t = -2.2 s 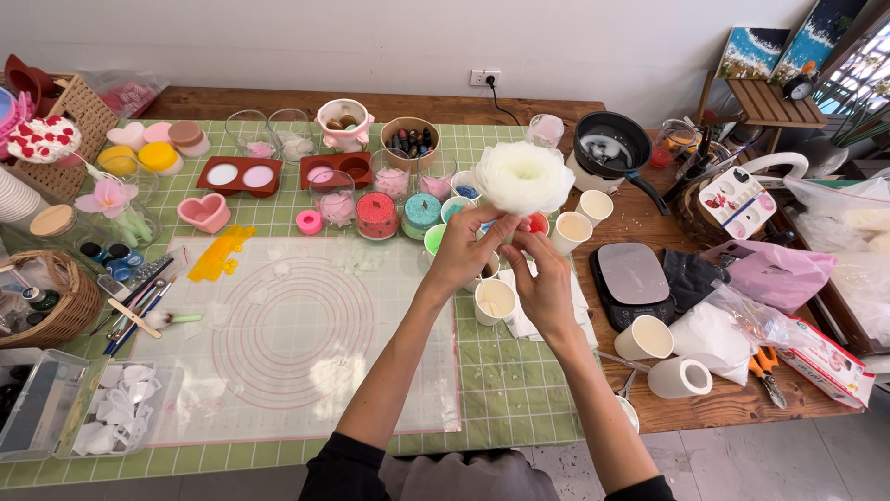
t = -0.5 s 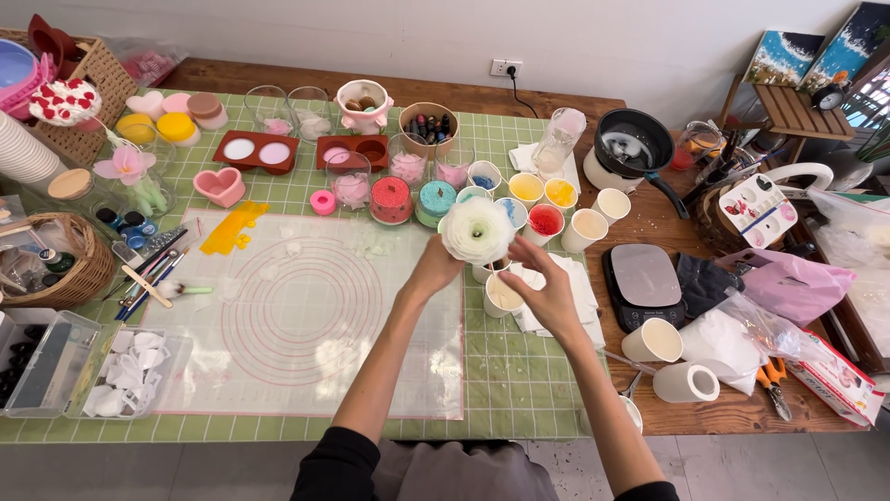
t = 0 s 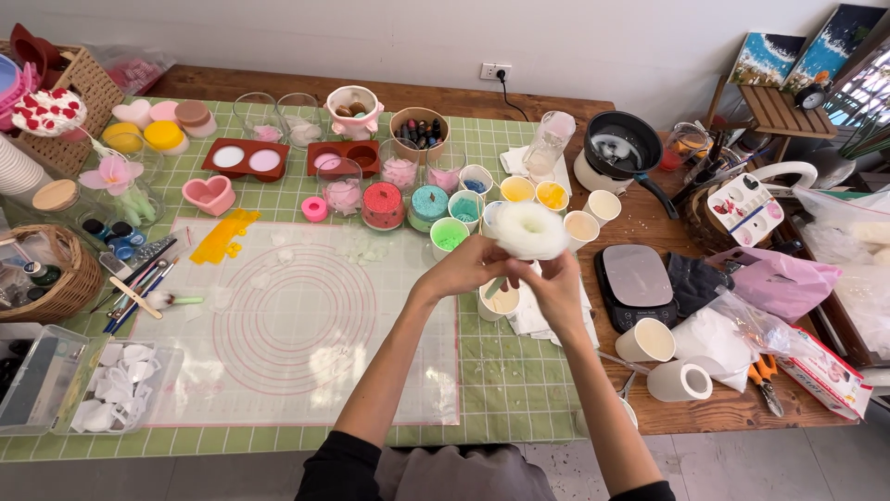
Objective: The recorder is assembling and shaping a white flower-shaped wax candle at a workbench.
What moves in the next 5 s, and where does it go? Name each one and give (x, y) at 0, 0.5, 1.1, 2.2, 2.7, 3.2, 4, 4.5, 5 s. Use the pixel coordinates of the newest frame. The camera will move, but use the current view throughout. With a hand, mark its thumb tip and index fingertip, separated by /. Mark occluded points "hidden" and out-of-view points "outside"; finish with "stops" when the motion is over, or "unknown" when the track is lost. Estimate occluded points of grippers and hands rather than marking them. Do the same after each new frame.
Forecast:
white wax flower with green stem: (530, 231) (566, 231) (549, 252) (539, 233) (478, 245) (513, 261) (529, 245) (591, 227) (586, 222)
left hand: (519, 267)/(527, 261) (538, 263)/(545, 265) (514, 262)/(528, 247) (288, 314)/(288, 310) (428, 296)/(421, 280) (504, 280)/(506, 264) (545, 262)/(533, 235) (602, 239)/(592, 215) (596, 240)/(587, 217)
right hand: (511, 268)/(521, 244) (562, 265)/(543, 219) (529, 269)/(544, 234) (523, 255)/(520, 221) (465, 270)/(463, 246) (510, 282)/(522, 236) (615, 225)/(616, 224) (608, 207)/(608, 212) (609, 202)/(612, 207)

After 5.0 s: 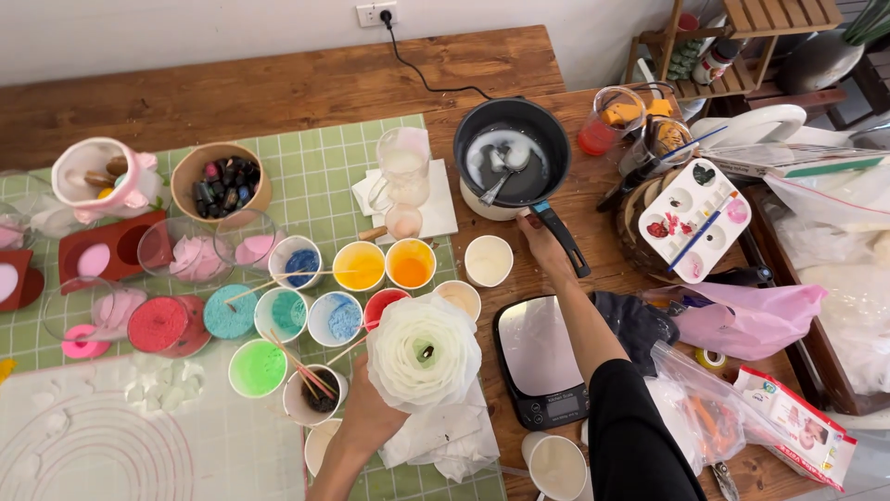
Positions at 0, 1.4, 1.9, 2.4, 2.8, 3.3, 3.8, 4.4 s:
white wax flower with green stem: (424, 352) (314, 374) (251, 420) (185, 476) outside outside outside outside
black saucepan with teal-trimmed handle: (512, 153) (510, 150) (524, 151) (528, 275) (473, 374) (457, 365) (460, 359) (423, 438)
left hand: (438, 382)/(427, 341) (343, 423)/(318, 381) (285, 437)/(249, 399) outside/(181, 460) outside outside outside outside
right hand: (518, 217)/(525, 219) (566, 225)/(571, 222) (584, 242)/(583, 222) (602, 400)/(586, 385) (544, 483)/(547, 469) (538, 460)/(531, 445) (513, 452)/(522, 440) outside

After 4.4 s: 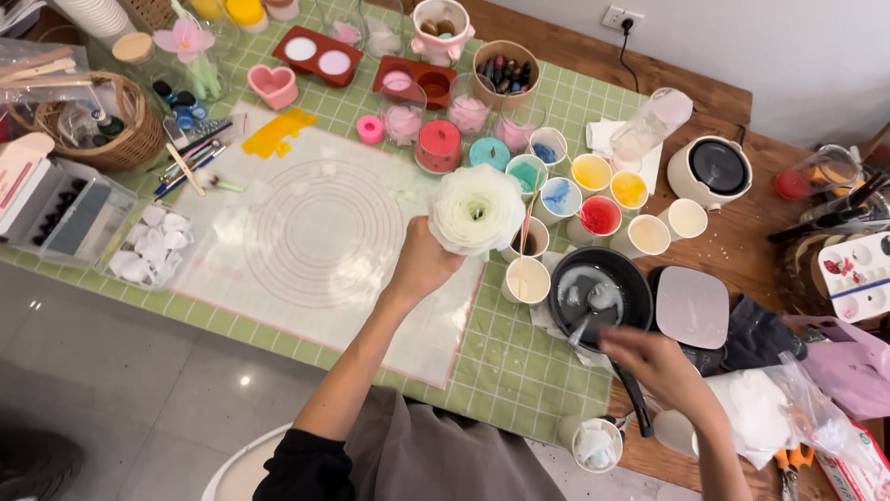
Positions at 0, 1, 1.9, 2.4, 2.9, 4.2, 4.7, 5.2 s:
white wax flower with green stem: (476, 210) (350, 201) (377, 209) (341, 196) (340, 192) (358, 201) (357, 176) (333, 181)
left hand: (474, 240)/(478, 220) (297, 217)/(271, 116) (292, 188)/(307, 154) (310, 192)/(302, 139) (311, 205)/(303, 133) (297, 243)/(295, 145) (304, 180)/(305, 145) (332, 188)/(328, 159)
right hand: (606, 351)/(600, 331) (324, 211)/(342, 184) (365, 220)/(369, 204) (355, 209)/(357, 191) (345, 200)/(362, 175) (350, 203)/(354, 169) (347, 183)/(358, 155) (323, 181)/(343, 154)

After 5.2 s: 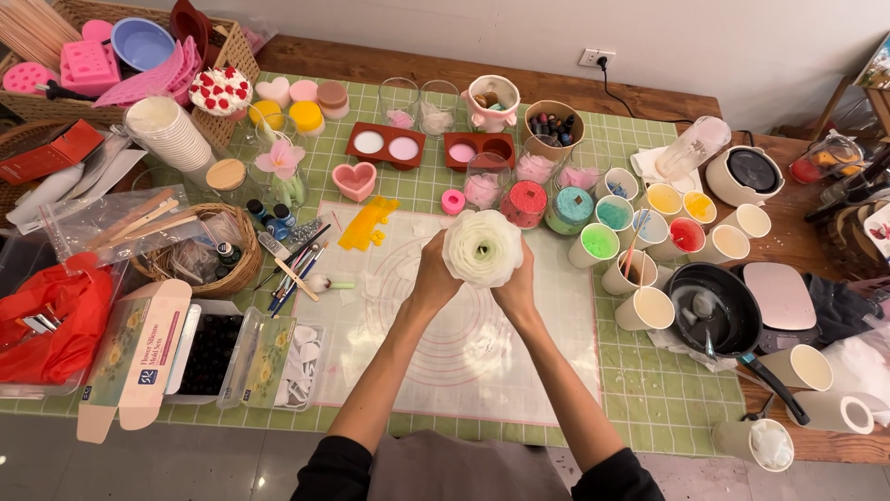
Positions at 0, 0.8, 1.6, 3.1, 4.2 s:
white wax flower with green stem: (483, 249) (500, 230) (549, 219) (822, 325) (805, 324)
left hand: (479, 256)/(474, 230) (471, 254)/(482, 233) (514, 254)/(525, 251) (700, 383)/(685, 382) (727, 344)/(724, 338)
right hand: (475, 251)/(491, 223) (480, 256)/(489, 230) (530, 253)/(509, 209) (773, 331)/(793, 308) (767, 335)/(777, 310)

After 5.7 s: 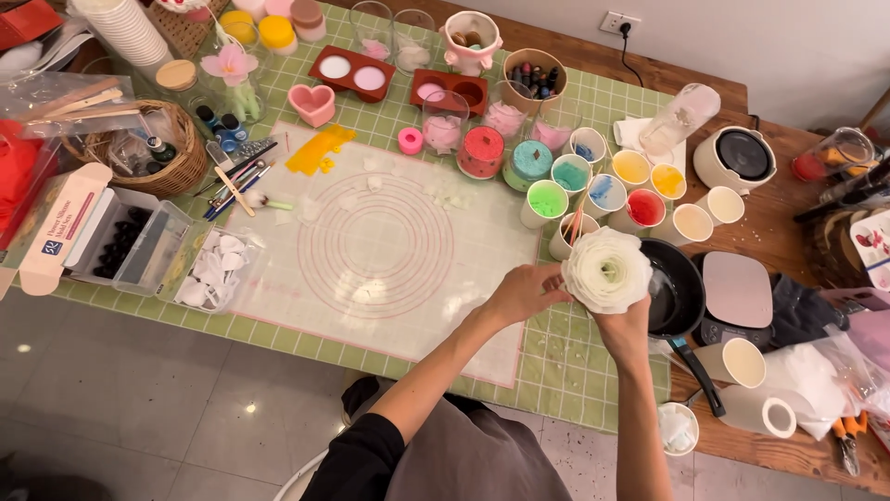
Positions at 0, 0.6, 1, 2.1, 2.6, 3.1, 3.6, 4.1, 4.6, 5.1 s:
white wax flower with green stem: (606, 271) (605, 268) (552, 249) (173, 126) (194, 33) (351, 92) (393, 105) (414, 113) (426, 125) (430, 128)
left hand: (571, 298)/(567, 284) (566, 304)/(562, 265) (530, 268)/(532, 242) (181, 148)/(172, 128) (201, 58)/(197, 39) (337, 109)/(344, 86) (369, 120)/(375, 99) (211, 91)/(209, 60) (216, 105)/(206, 75) (217, 113)/(206, 77)
right hand: (579, 288)/(597, 258) (583, 284)/(598, 255) (528, 267)/(541, 237) (340, 219)/(342, 181) (373, 226)/(380, 199) (330, 132)/(362, 81) (363, 122)/(392, 92) (391, 135)/(409, 113) (402, 145)/(416, 122) (404, 150)/(421, 123)

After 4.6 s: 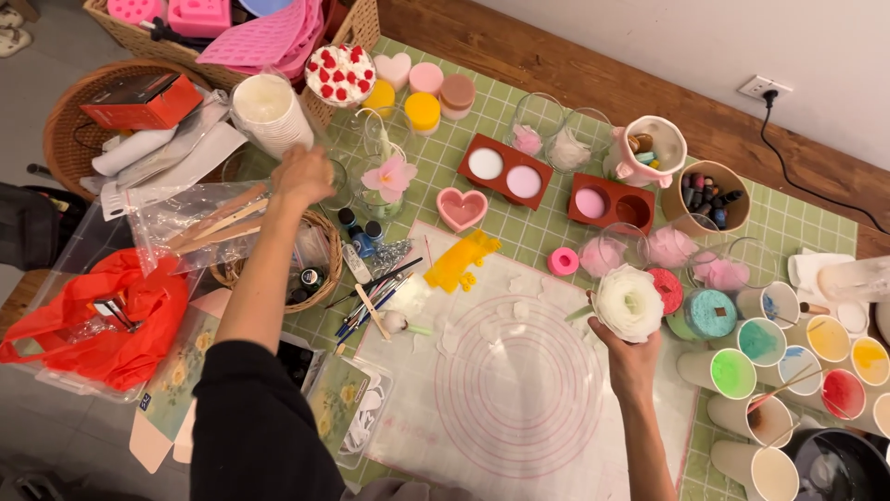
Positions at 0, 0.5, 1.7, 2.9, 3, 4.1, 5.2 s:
white wax flower with green stem: (627, 303) (634, 311) (652, 316) (576, 210) (575, 213) (569, 240) (609, 264)
clear glass jar: (330, 186) (330, 186) (533, 234) (542, 236) (542, 236) hidden hidden
left hand: (334, 197)/(323, 159) (330, 199)/(321, 157) (537, 253)/(548, 189) (545, 181)/(558, 183) (547, 186)/(558, 189) (546, 226)/(550, 219) outside
right hand: (593, 323)/(610, 291) (596, 330)/(617, 295) (604, 332)/(626, 304) (542, 240)/(572, 192) (541, 245)/(570, 199) (536, 264)/(561, 225) outside

